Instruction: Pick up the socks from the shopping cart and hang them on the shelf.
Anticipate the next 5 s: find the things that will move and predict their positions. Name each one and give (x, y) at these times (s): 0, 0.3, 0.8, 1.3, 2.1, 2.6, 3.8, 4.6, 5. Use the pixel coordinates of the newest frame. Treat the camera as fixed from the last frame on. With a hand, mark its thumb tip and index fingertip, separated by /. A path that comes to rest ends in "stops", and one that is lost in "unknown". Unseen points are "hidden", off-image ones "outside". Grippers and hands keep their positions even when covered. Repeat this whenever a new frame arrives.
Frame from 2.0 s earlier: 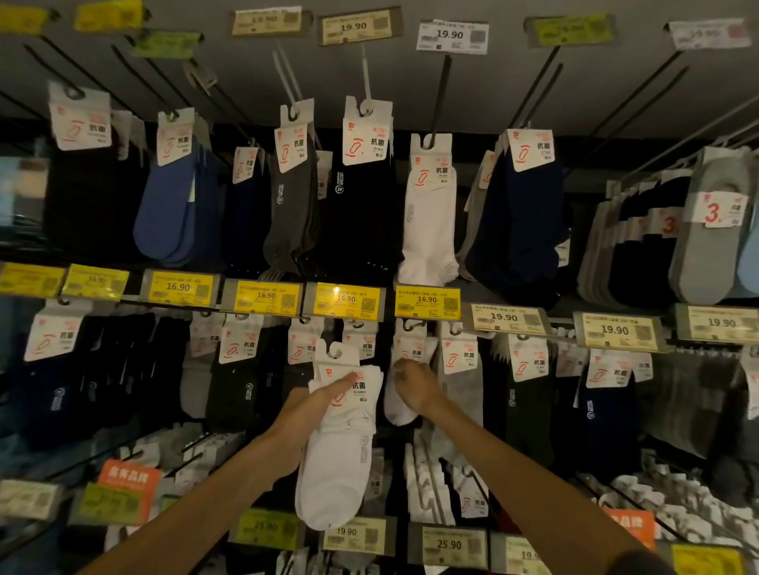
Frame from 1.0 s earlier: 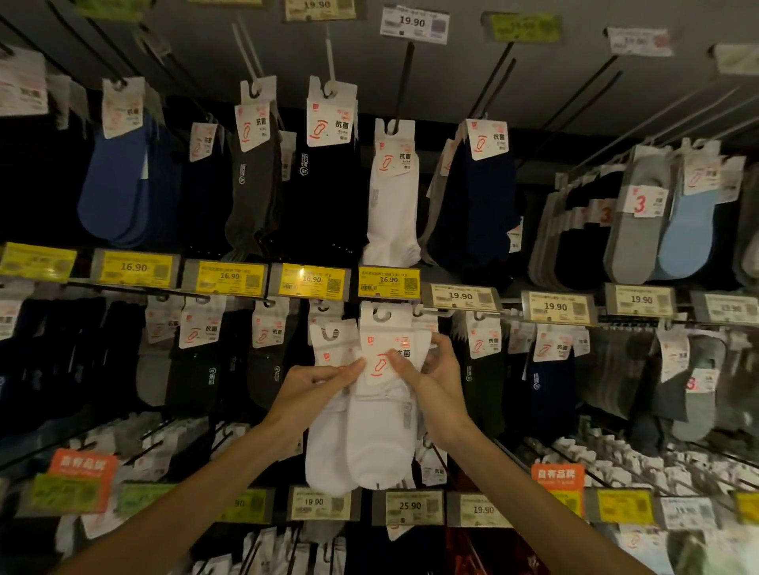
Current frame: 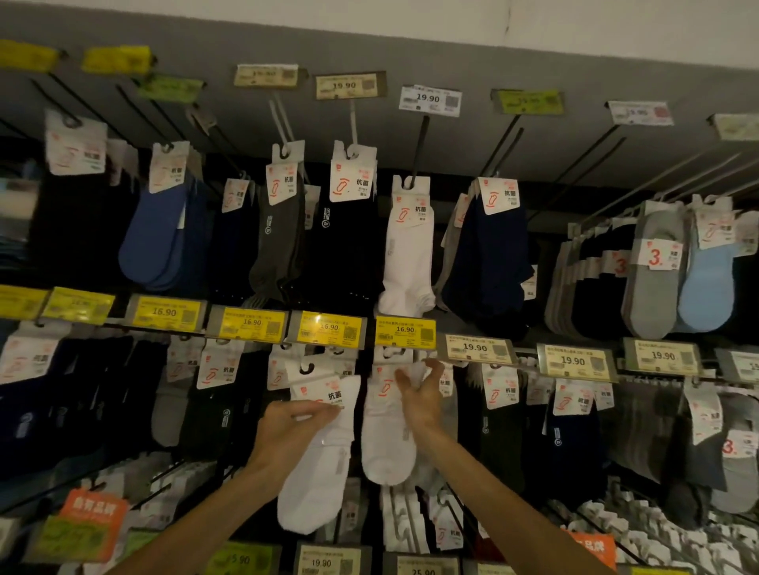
white ankle socks: (390, 421) (383, 412) (390, 404) hidden hidden hidden hidden hidden hidden
white ankle socks: (320, 456) (318, 461) (342, 465) (375, 466) (399, 449) (395, 434) (388, 430) (382, 406) (381, 405)
left hand: (338, 411)/(337, 405) (332, 429)/(339, 413) (345, 441)/(338, 381) (376, 444)/(346, 377) (403, 422)/(384, 359) (403, 403)/(389, 345) (383, 398)/(392, 360) (381, 410)/(390, 376) (379, 408)/(384, 379)
right hand: (400, 369)/(424, 354) (403, 368)/(404, 369) (398, 413)/(395, 398) (381, 423)/(387, 395) (411, 360)/(418, 362) (409, 349)/(418, 344) (387, 410)/(396, 367) (378, 406)/(384, 366) (382, 412)/(387, 373)

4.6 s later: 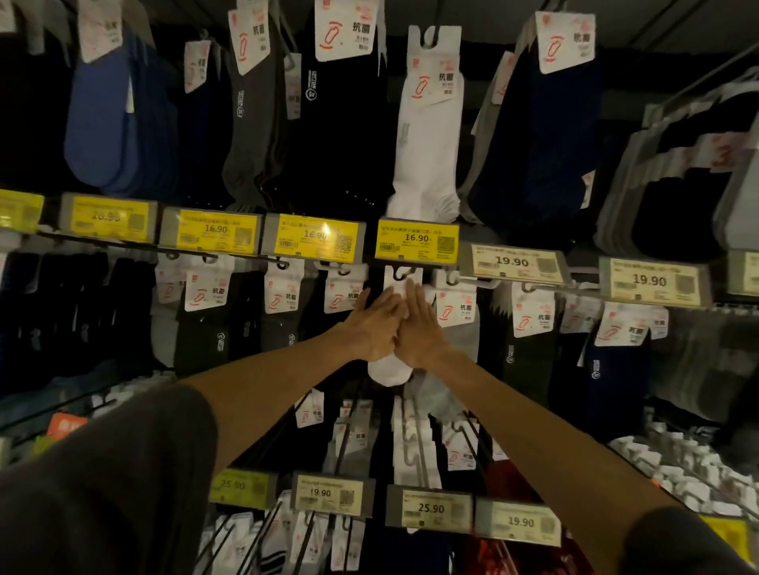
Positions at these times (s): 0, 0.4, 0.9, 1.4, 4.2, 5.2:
left hand: (391, 337)/(403, 299) (390, 334)/(396, 303) (378, 366)/(393, 349) outside outside outside
right hand: (388, 332)/(396, 288) (393, 339)/(400, 296) (392, 372)/(383, 357) outside outside outside

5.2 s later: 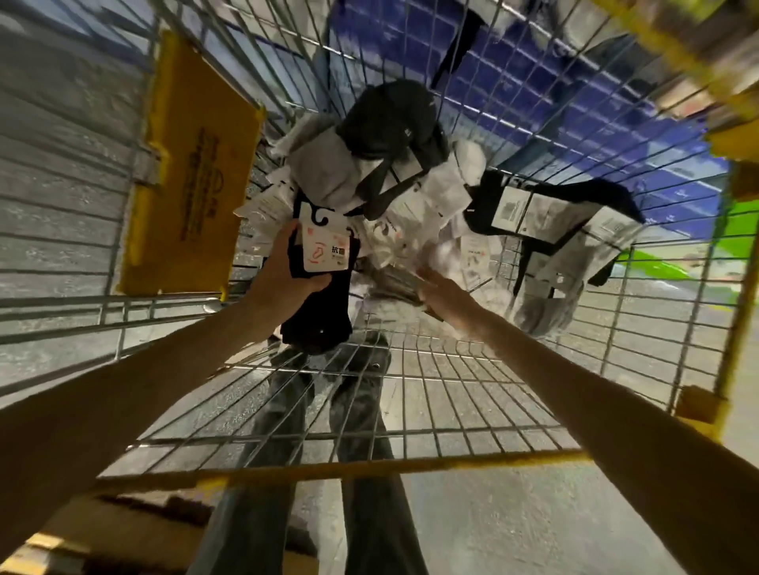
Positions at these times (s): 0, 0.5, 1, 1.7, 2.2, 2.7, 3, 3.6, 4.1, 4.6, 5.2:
black socks: (320, 285) (294, 248) (306, 342) (262, 220) hidden hidden hidden hidden hidden hidden hidden
gray socks: (397, 281) (414, 289) (416, 281) (557, 178) hidden hidden hidden hidden hidden hidden hidden
white ankle socks: hidden hidden (356, 334) (333, 141) hidden hidden hidden hidden hidden hidden hidden
left hand: (327, 281)/(299, 222) (289, 240)/(305, 201) (349, 292)/(369, 293) (319, 181)/(316, 165) unknown
right hand: (410, 280)/(406, 279) (462, 268)/(466, 295) (467, 266)/(457, 299) (609, 204)/(593, 170) unknown

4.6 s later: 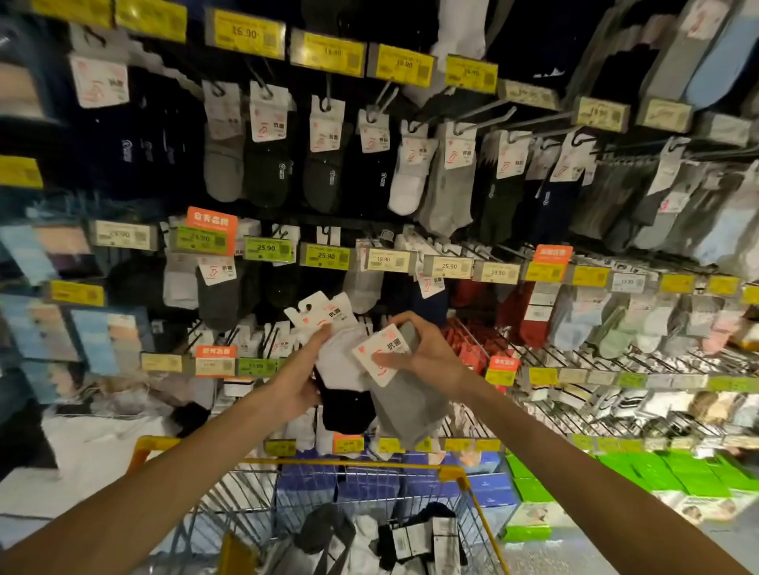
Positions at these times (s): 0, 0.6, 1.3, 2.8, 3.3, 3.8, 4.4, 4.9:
black socks: (344, 397) (346, 386) (340, 363) (339, 355) (335, 356) (333, 354) (339, 354) (319, 348)
gray socks: (406, 385) (391, 383) (388, 326) (378, 319) (377, 318) (373, 318) (379, 316) (370, 297)
white ankle socks: (338, 346) (349, 341) (342, 320) (341, 312) (337, 314) (333, 310) (339, 312) (319, 314)
left hand: (333, 328)/(344, 343) (363, 333)/(364, 352) (344, 310)/(347, 324) (346, 305)/(349, 319) (341, 307)/(343, 321) (340, 304)/(341, 319) (345, 303)/(346, 319) (320, 306)/(318, 314)
right hand: (376, 358)/(386, 332) (379, 331)/(383, 330) (390, 279)/(390, 283) (387, 274)/(390, 268) (385, 276)/(386, 270) (385, 273)/(384, 268) (379, 279)/(382, 271) (390, 270)/(385, 275)

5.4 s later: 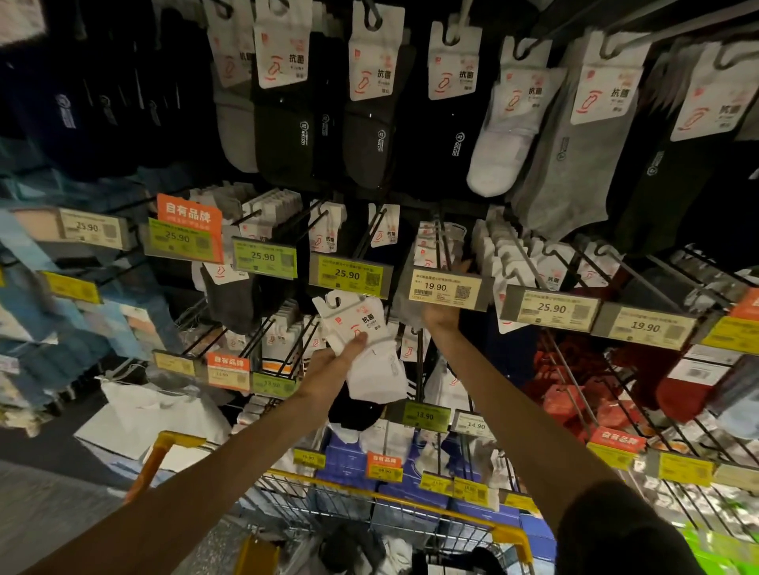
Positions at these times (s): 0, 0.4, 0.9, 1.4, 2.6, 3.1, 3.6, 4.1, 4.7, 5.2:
black socks: (353, 400) (350, 418) (340, 442) (379, 374) (512, 161) (484, 166) (433, 181) (443, 175) (407, 259) (374, 338)
white ankle socks: (368, 350) (384, 383) (392, 416) (447, 342) (614, 104) (569, 112) (519, 121) (515, 127) (510, 122) (510, 122)
left hand: (366, 334)/(364, 348) (388, 378)/(385, 385) (390, 416)/(390, 396) (441, 329)/(440, 314) (646, 31)/(608, 57) (563, 76)/(538, 90) (447, 150)/(459, 134) (424, 158)/(459, 124) (391, 244)/(399, 162) (360, 335)/(374, 276)
right hand: (424, 307)/(427, 304) (406, 345)/(400, 346) (412, 380)/(423, 372) (486, 271)/(478, 273) outside (594, 50)/outside (493, 122)/(522, 63) (498, 126)/(499, 87) (431, 151)/(420, 156) (406, 255)/(401, 239)

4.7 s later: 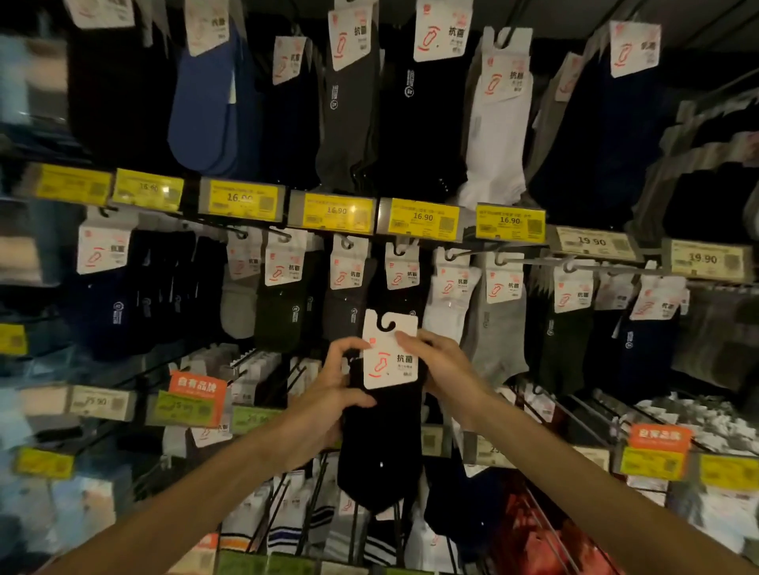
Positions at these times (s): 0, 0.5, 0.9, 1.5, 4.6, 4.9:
black socks: (384, 417) (362, 490) (327, 572) (321, 509) (339, 448) (339, 448)
left hand: (372, 406)/(375, 348) (349, 488)/(358, 432) (315, 574)/(335, 527) (307, 520)/(324, 482) outside outside
right hand: (396, 338)/(388, 339) (383, 414)/(378, 400) (358, 501)/(357, 493) (339, 454)/(336, 457) outside outside

